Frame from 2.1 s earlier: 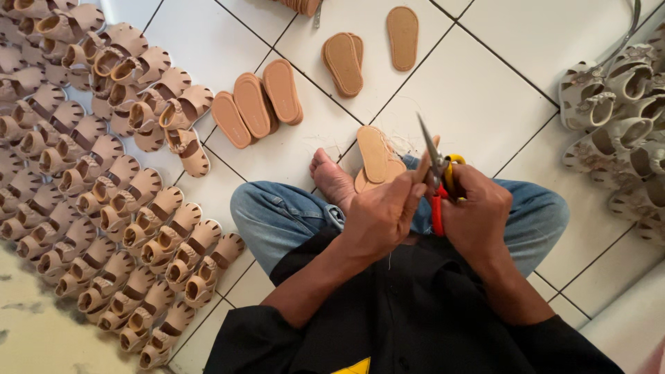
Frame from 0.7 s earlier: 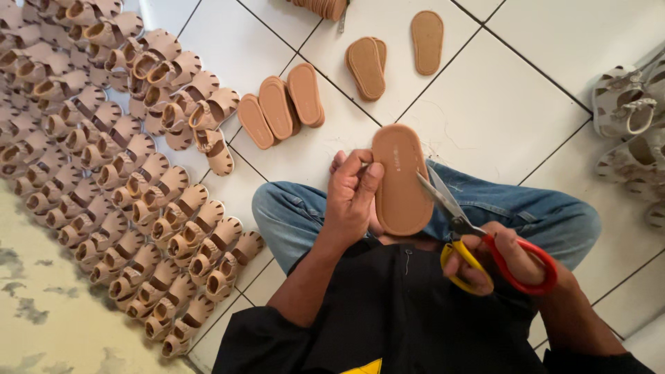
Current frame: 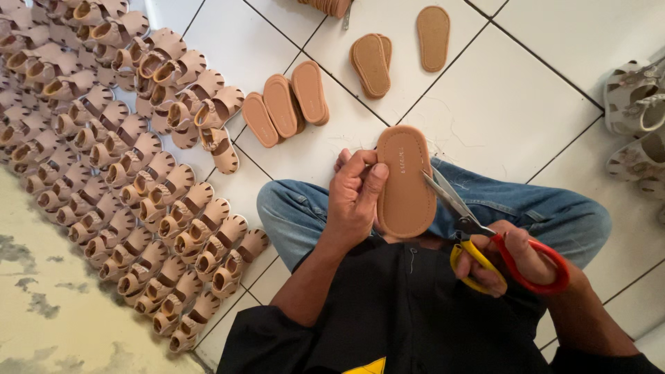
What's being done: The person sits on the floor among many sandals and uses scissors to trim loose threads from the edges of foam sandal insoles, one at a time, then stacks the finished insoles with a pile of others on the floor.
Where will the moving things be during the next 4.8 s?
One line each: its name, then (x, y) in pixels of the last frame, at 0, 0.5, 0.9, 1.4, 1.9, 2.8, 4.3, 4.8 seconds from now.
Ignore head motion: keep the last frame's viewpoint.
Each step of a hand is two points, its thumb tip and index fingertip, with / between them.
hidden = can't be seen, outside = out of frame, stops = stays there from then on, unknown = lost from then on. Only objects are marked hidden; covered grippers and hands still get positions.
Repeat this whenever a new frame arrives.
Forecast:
scissors with red and yellow handles: (471, 225) (472, 226) (527, 189) (442, 171) (429, 225) (434, 113) (474, 146) (562, 153)
tan foam insole: (404, 182) (400, 182) (368, 181) (389, 194) (379, 167) (401, 103) (433, 35) (433, 35)
tan foam insole: (398, 152) (398, 152) (398, 152) (398, 152) (398, 152) (398, 152) (427, 142) (450, 130)
left hand: (382, 167)/(391, 166) (382, 166)/(390, 170) (367, 156)/(386, 161) (386, 165)/(401, 168) (360, 147)/(364, 144) (356, 176)/(348, 150) (393, 138)/(391, 133) (396, 127)/(416, 134)
right hand: (526, 229)/(468, 277) (523, 231)/(471, 276) (489, 225)/(484, 218) (408, 187)/(410, 172) (457, 227)/(403, 261) (409, 133)/(413, 135) (444, 163)/(454, 157) (535, 169)/(519, 162)

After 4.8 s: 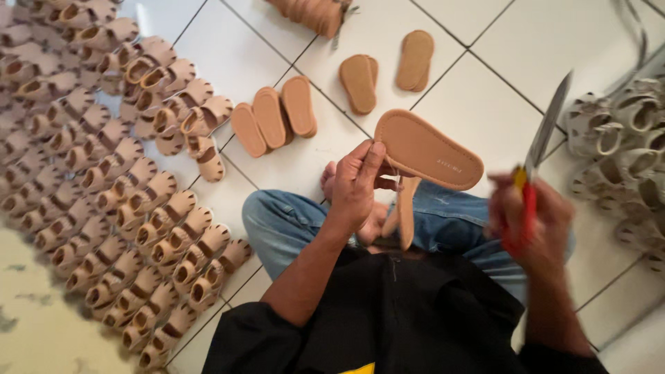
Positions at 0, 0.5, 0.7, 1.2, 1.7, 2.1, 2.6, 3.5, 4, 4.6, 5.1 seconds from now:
scissors with red and yellow handles: (528, 175) (447, 237) (445, 236) (439, 235) (442, 241) (436, 236) (444, 243) (439, 242) (493, 211) (468, 186) (455, 222)
tan foam insole: (429, 150) (427, 164) (428, 168) (429, 170) (429, 168) (428, 169) (434, 175) (435, 186) (435, 190) (431, 193) (406, 174)
left hand: (380, 145)/(398, 152) (378, 156)/(392, 169) (380, 162)/(396, 168) (377, 161)/(394, 172) (377, 162)/(394, 171) (376, 163)/(394, 170) (375, 166)/(396, 172) (382, 176)/(402, 185) (384, 175)/(403, 179) (402, 193)/(404, 197) (392, 171)/(400, 178)
right hand: (504, 188)/(491, 181) (490, 242)/(436, 279) (489, 246)/(438, 281) (480, 244)/(431, 278) (482, 242)/(435, 287) (477, 246)/(427, 281) (487, 260)/(442, 284) (487, 245)/(444, 288) (474, 230)/(476, 235) (464, 212)/(467, 241) (487, 231)/(447, 254)

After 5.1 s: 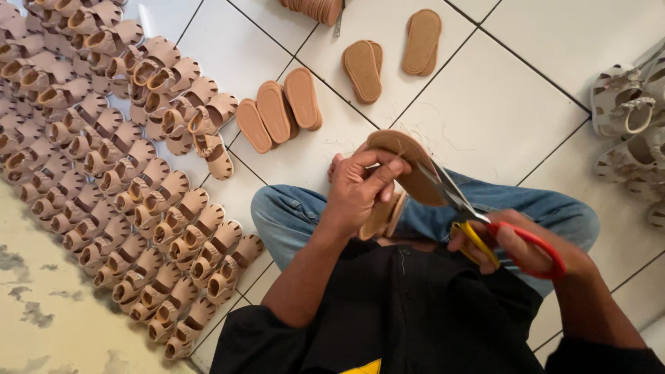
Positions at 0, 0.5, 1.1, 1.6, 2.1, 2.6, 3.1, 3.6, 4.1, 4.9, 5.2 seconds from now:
scissors with red and yellow handles: (468, 214) (464, 170) (431, 194) (470, 157) (445, 234) (442, 236) (441, 234) (441, 238) stops
tan foam insole: (412, 166) (406, 165) (409, 50) stops
tan foam insole: hidden hidden (394, 167) (428, 182) (420, 170) (421, 177) (424, 172) (423, 173) (423, 176) (419, 182) (423, 186)
left hand: (399, 163)/(407, 170) (389, 170)/(398, 173) (362, 156)/(374, 158) (377, 165)/(399, 173) (369, 160)/(389, 165) (371, 163)/(389, 174) (368, 164)/(390, 170) (369, 167)/(390, 171) (368, 169)/(388, 174) (370, 174)/(390, 177) (378, 176)/(393, 186)
right hand: (502, 223)/(460, 247) (434, 191)/(438, 192) (411, 234)/(421, 187) (443, 177)/(454, 169) (485, 242)/(439, 273) (482, 237)/(441, 281) (485, 238)/(439, 278) (483, 245)/(441, 285) (487, 243)/(447, 288) stops

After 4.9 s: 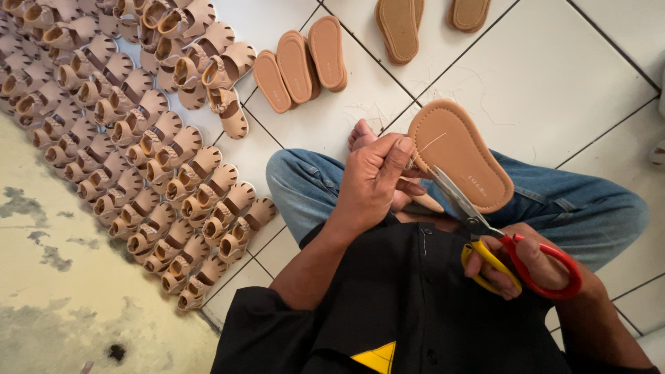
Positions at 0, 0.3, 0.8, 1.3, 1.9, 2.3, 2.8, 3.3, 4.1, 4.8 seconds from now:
scissors with red and yellow handles: (478, 224) (477, 223) (465, 218) (548, 202) (604, 133) (597, 181) (472, 212) (539, 216) (516, 131) (501, 176)
tan foam insole: (460, 156) (464, 160) (473, 159) (471, 152) (506, 133) (493, 122) (493, 116) (479, 111) (456, 143) (439, 137)
left hand: (406, 144)/(425, 149) (414, 146)/(428, 158) (408, 149)/(432, 158) (399, 149)/(421, 153) (432, 127)/(450, 116) (411, 112)/(426, 125) (405, 117)/(423, 124) (394, 115)/(415, 120) (434, 147)/(427, 149) (426, 129)/(429, 140)
right hand: (531, 234)/(476, 273) (529, 230)/(474, 271) (516, 221)/(461, 266) (526, 225)/(508, 231) (546, 168)/(535, 183) (572, 195)/(540, 189) (527, 224)/(458, 260) (534, 231)/(511, 220) (495, 155)/(481, 164) (525, 180)/(491, 201)

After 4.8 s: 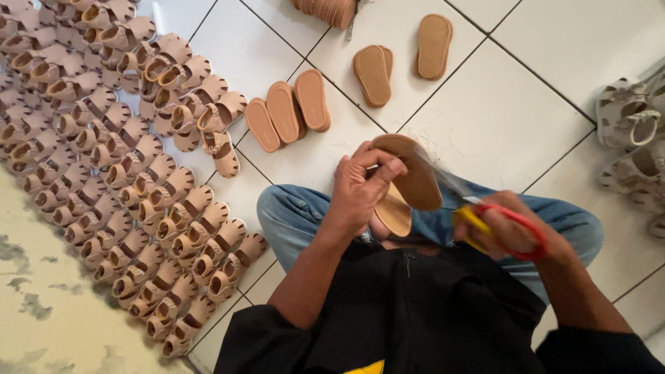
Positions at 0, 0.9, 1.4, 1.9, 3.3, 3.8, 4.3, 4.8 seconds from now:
scissors with red and yellow handles: (470, 204) (433, 196) (457, 179) (479, 221) (438, 235) (439, 234) (433, 232) (436, 228)
tan foam insole: (409, 171) (407, 55) stops
tan foam insole: (393, 212) (373, 205) (395, 224) (381, 168) (352, 166) (358, 167) (359, 168) (364, 165)
left hand: (398, 164)/(402, 174) (372, 156)/(382, 158) (363, 160)/(367, 146) (369, 152)/(380, 155) (371, 158)/(381, 157) (375, 164)/(382, 164) stops
right hand: (489, 206)/(464, 227) (413, 227)/(425, 199) (430, 203)/(436, 192) (493, 234)/(463, 235) (495, 246)/(441, 279) (491, 239)/(449, 281) (490, 232)/(445, 283) (478, 233)/(449, 279)

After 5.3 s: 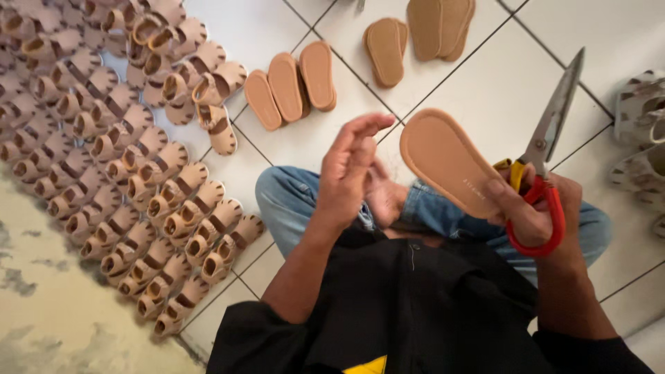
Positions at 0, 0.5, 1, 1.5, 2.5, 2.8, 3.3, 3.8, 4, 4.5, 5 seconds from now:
scissors with red and yellow handles: (535, 161) (519, 152) (501, 170) (496, 219) (520, 120) stops
tan foam insole: (455, 25) (455, 25) (455, 25) (455, 25) (455, 25) (455, 25) (462, 7) hidden hidden hidden hidden
tan foam insole: (425, 27) (425, 27) (425, 27) (425, 27) (425, 27) (425, 27) (434, 14) (446, 20) (432, 26) hidden hidden
tan foam insole: (452, 163) (454, 177) (448, 168) (441, 179) (398, 143) (419, 133) (387, 64) hidden hidden hidden hidden
small stack of tan foam insoles: (386, 52) (386, 52) (386, 52) (386, 52) (386, 52) (386, 52) (392, 57) (382, 50) (393, 66) (421, 50) (520, 69)
left hand: (376, 143)/(386, 124) (410, 179)/(407, 181) (422, 144)/(428, 134) (409, 157)/(414, 152) (375, 124)/(380, 119) (399, 116)/(402, 112) (399, 71)/(359, 62) (390, 75)/(372, 58) (396, 71)/(382, 70) (423, 83)/(416, 43) (463, 145)/(453, 115)
right hand: (495, 183)/(496, 185) (498, 185)/(473, 192) (495, 179)/(474, 208) (569, 239)/(479, 263) (508, 135)/(530, 142) (477, 133)/(490, 120) (428, 52)/(486, 26) (445, 64)/(470, 50) (426, 74)/(443, 59) (415, 88)/(433, 39) (509, 95)/(541, 61)

